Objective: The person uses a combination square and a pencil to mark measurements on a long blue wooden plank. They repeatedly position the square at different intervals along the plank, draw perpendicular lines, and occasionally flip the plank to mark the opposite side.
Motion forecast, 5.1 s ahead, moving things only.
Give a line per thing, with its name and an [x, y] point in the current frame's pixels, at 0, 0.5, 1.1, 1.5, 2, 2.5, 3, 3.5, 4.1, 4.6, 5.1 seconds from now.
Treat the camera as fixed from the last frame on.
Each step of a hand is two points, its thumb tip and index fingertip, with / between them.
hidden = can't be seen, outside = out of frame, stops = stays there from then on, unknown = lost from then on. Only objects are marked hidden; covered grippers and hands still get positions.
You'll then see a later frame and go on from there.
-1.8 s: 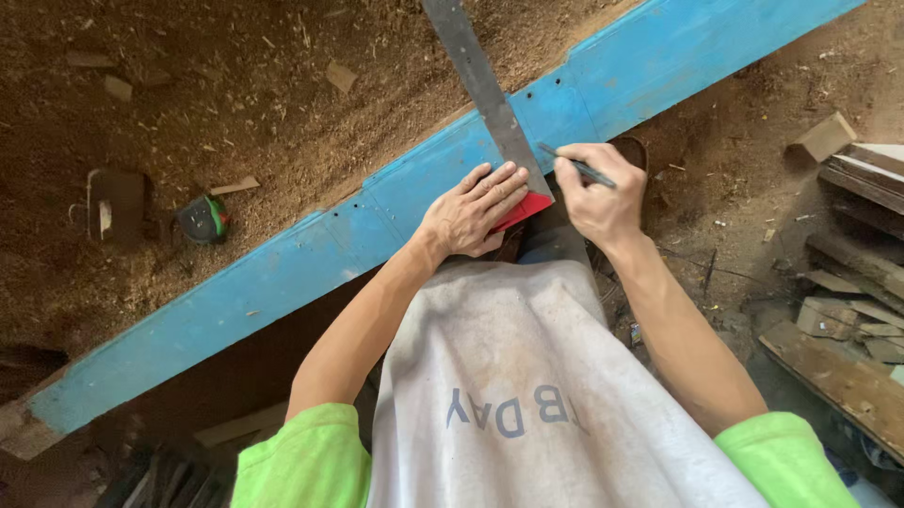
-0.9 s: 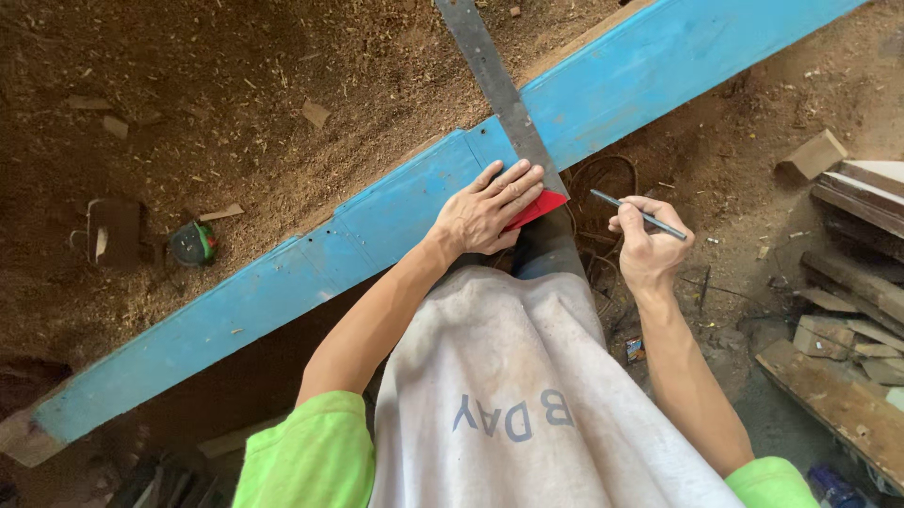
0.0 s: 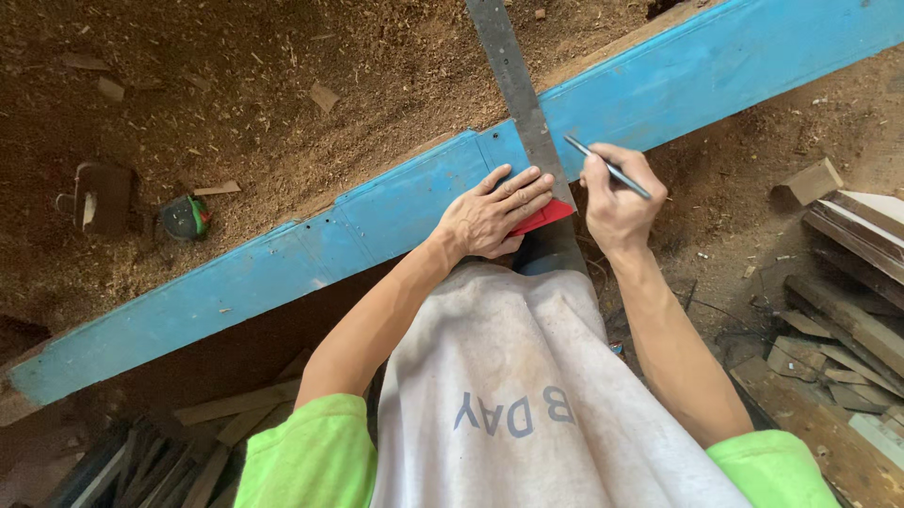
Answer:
long blue wooden plank: [520, 147] [520, 147] [520, 147] [520, 147] [520, 147] [540, 115] [537, 137] [550, 123] [533, 102] [504, 110] [496, 95]
steel square with red handle: [531, 127] [533, 125] [533, 127] [517, 126] [528, 136] [685, 89] [627, 80] [621, 48] [558, 41] [537, 25] [664, 93]
dark blue pencil: [607, 167] [601, 191] [613, 197] [590, 158] [597, 196] [722, 186] [694, 172] [683, 141] [643, 118] [627, 109] [650, 236]
left hand: [521, 241]/[550, 190] [522, 239]/[551, 190] [523, 237]/[552, 186] [521, 236]/[543, 185] [523, 241]/[537, 183] [422, 228]/[432, 162] [415, 264]/[429, 180] [404, 227]/[408, 183] [426, 198]/[409, 163] [414, 218]/[407, 155] [430, 192]/[428, 130]
right hand: [594, 155]/[596, 148] [585, 177]/[585, 172] [598, 186]/[599, 182] [575, 145]/[578, 144] [557, 204]/[581, 212] [689, 167]/[718, 181] [656, 161]/[688, 171] [640, 129]/[676, 139] [595, 117]/[630, 124] [578, 113]/[615, 120] [625, 190]/[639, 230]

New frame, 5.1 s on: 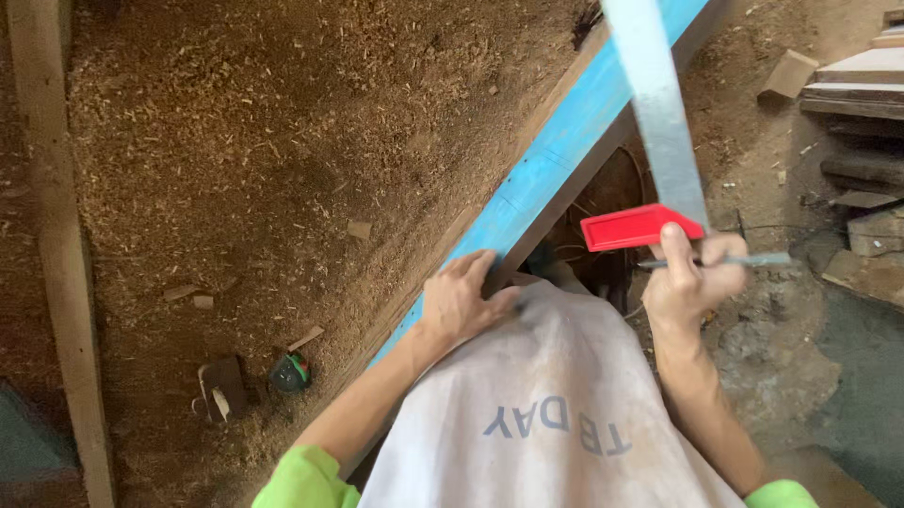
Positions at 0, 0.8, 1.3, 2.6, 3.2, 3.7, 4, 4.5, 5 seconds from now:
long blue wooden plank: [530, 198] [591, 166] [622, 113] stops
steel square with red handle: [667, 148] [585, 212] [623, 168] [621, 166] [623, 170] [624, 168] [620, 168] stops
dark blue pencil: [713, 261] [784, 182] [717, 155] [718, 156] [730, 168] [714, 168] [695, 164] [686, 157] [707, 149]
left hand: [521, 299]/[495, 252] [544, 210]/[531, 198] [594, 177]/[572, 178] [590, 175]/[573, 176] [592, 176]/[574, 173] [593, 173]/[569, 174] stops
right hand: [673, 232]/[701, 258] [807, 165]/[759, 178] [702, 154]/[701, 146] [705, 153]/[703, 145] [719, 164]/[718, 161] [704, 163]/[701, 161] [683, 160]/[681, 158] [676, 153]/[673, 149] [693, 146]/[692, 142]

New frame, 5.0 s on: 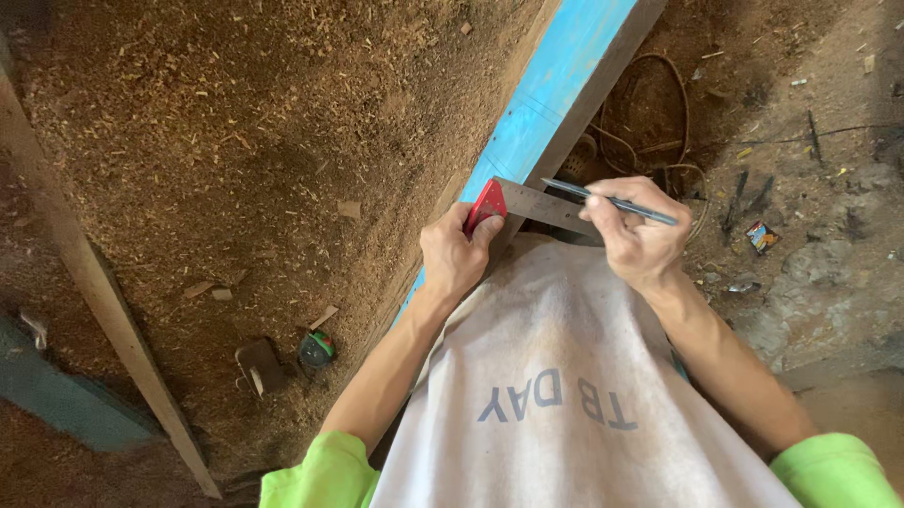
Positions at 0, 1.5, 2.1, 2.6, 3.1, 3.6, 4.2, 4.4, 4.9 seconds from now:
long blue wooden plank: [525, 152] [525, 152] [525, 152] [525, 152] [525, 152] [525, 152] [525, 152] [525, 152] [473, 197]
steel square with red handle: [530, 205] [560, 163] [562, 165] [569, 166] [567, 163] [563, 164] [554, 164] [555, 168] [604, 128]
dark blue pencil: [609, 200] [637, 170] [641, 165] [692, 174] [663, 177] [631, 167] [627, 163] [664, 177] [668, 161]
left hand: [498, 219]/[482, 214] [532, 177]/[510, 174] [532, 178]/[508, 175] [533, 177]/[511, 172] [534, 175]/[509, 172] [531, 176]/[506, 174] [524, 177]/[500, 179] [520, 177]/[495, 177] [499, 236]/[447, 168]
right hand: [593, 199]/[595, 192] [624, 163]/[625, 161] [628, 162]/[629, 158] [680, 168]/[682, 165] [653, 168]/[655, 166] [618, 161]/[619, 159] [620, 159]/[617, 157] [656, 165]/[649, 166] [627, 151]/[645, 189]

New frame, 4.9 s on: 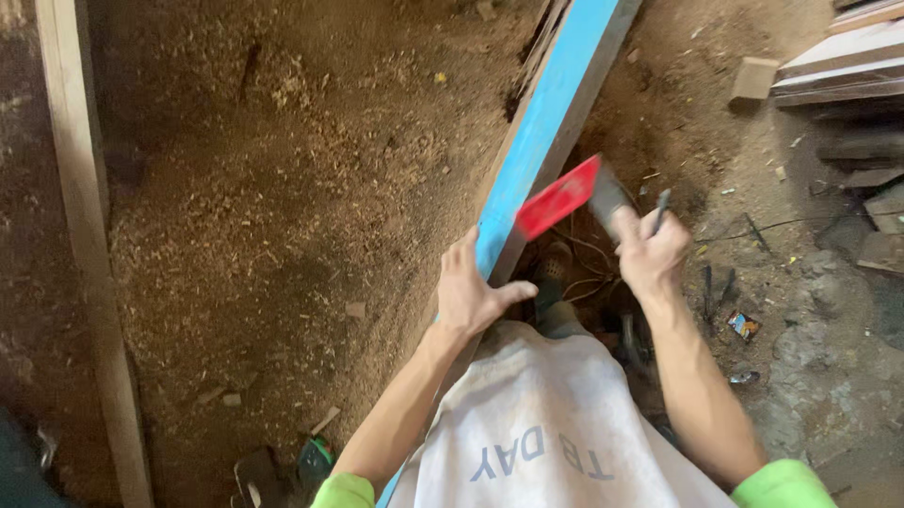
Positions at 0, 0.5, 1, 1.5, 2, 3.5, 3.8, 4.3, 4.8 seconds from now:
long blue wooden plank: [497, 254] [449, 263] [506, 208] [571, 201] [589, 208] outside outside outside outside
steel square with red handle: [600, 195] [592, 161] [682, 50] outside outside outside outside outside outside
dark blue pencil: [658, 216] [653, 189] [750, 70] outside outside outside outside outside outside
left hand: [522, 288]/[474, 234] [462, 251]/[442, 216] [542, 120]/[520, 107] [615, 111]/[599, 84] [633, 116]/[616, 85] outside outside outside outside
right hand: [622, 211]/[644, 241] [615, 184]/[636, 216] [706, 72]/[728, 103] outside outside outside outside outside outside

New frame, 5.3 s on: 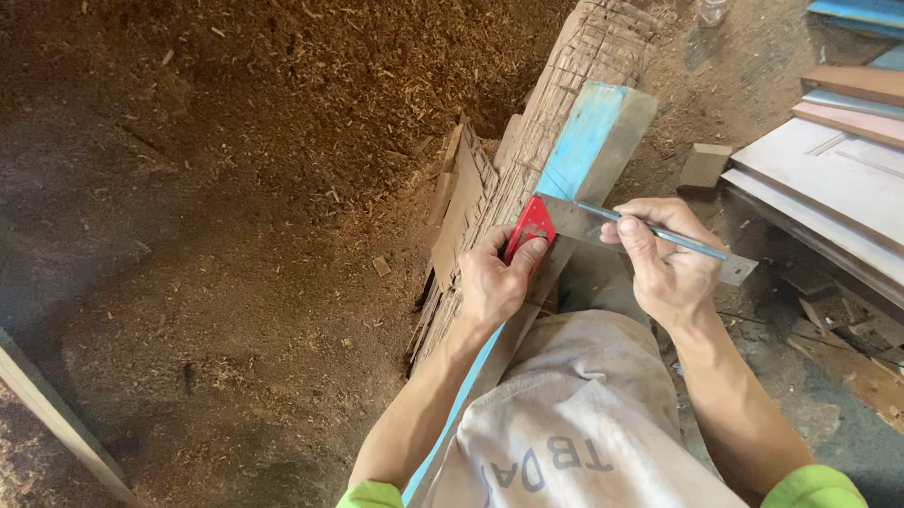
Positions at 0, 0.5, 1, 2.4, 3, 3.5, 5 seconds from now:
steel square with red handle: [582, 224] [579, 222] [582, 220] [583, 228] [619, 177] [622, 176] [527, 286]
dark blue pencil: [651, 230] [649, 219] [723, 221] [731, 236] [760, 244] [715, 182] [511, 266]
left hand: [542, 243]/[528, 233] [539, 240]/[527, 232] [540, 236]/[526, 229] [542, 241]/[529, 236] [571, 189]/[557, 186] [574, 192]/[558, 185] [430, 377]/[417, 352]
right hand: [625, 221]/[624, 214] [631, 215]/[630, 209] [696, 207]/[690, 211] [700, 218]/[704, 225] [746, 221]/[734, 221] [693, 164]/[689, 163] [494, 282]/[533, 277]

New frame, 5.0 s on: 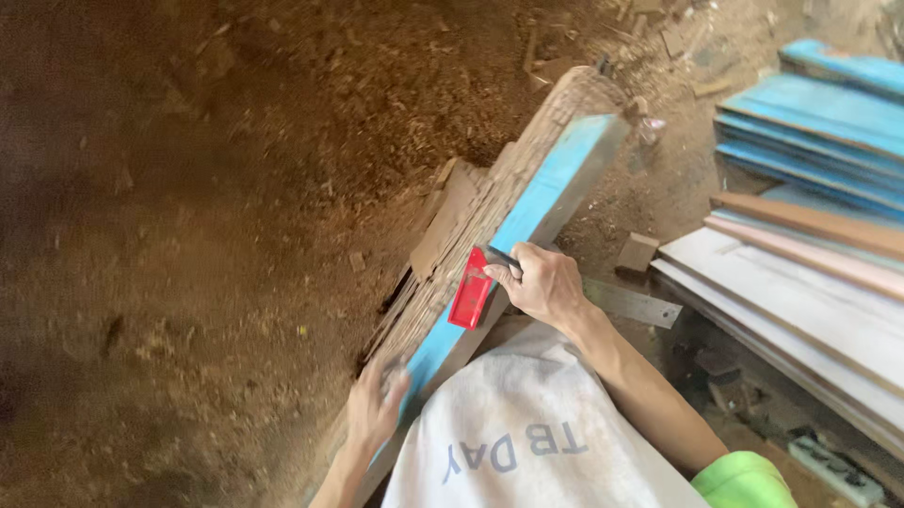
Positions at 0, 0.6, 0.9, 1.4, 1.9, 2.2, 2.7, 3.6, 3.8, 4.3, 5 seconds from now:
long blue wooden plank: [379, 452] outside outside outside outside outside outside outside outside outside outside
steel square with red handle: [516, 279] [458, 295] [424, 346] [431, 314] [421, 311] [448, 323] outside outside outside outside outside
dark blue pencil: [506, 260] [464, 283] [414, 342] [419, 306] [405, 303] [434, 312] outside outside outside outside outside
left hand: [405, 380]/[397, 360] [377, 475]/[373, 444] [390, 466]/[379, 448] [391, 452]/[382, 443] outside outside outside outside outside outside outside
right hand: [490, 270]/[522, 273] [441, 304]/[479, 301] [407, 361]/[427, 341] [424, 325]/[443, 309] [407, 322]/[439, 306] [429, 331]/[460, 315] outside outside outside outside outside

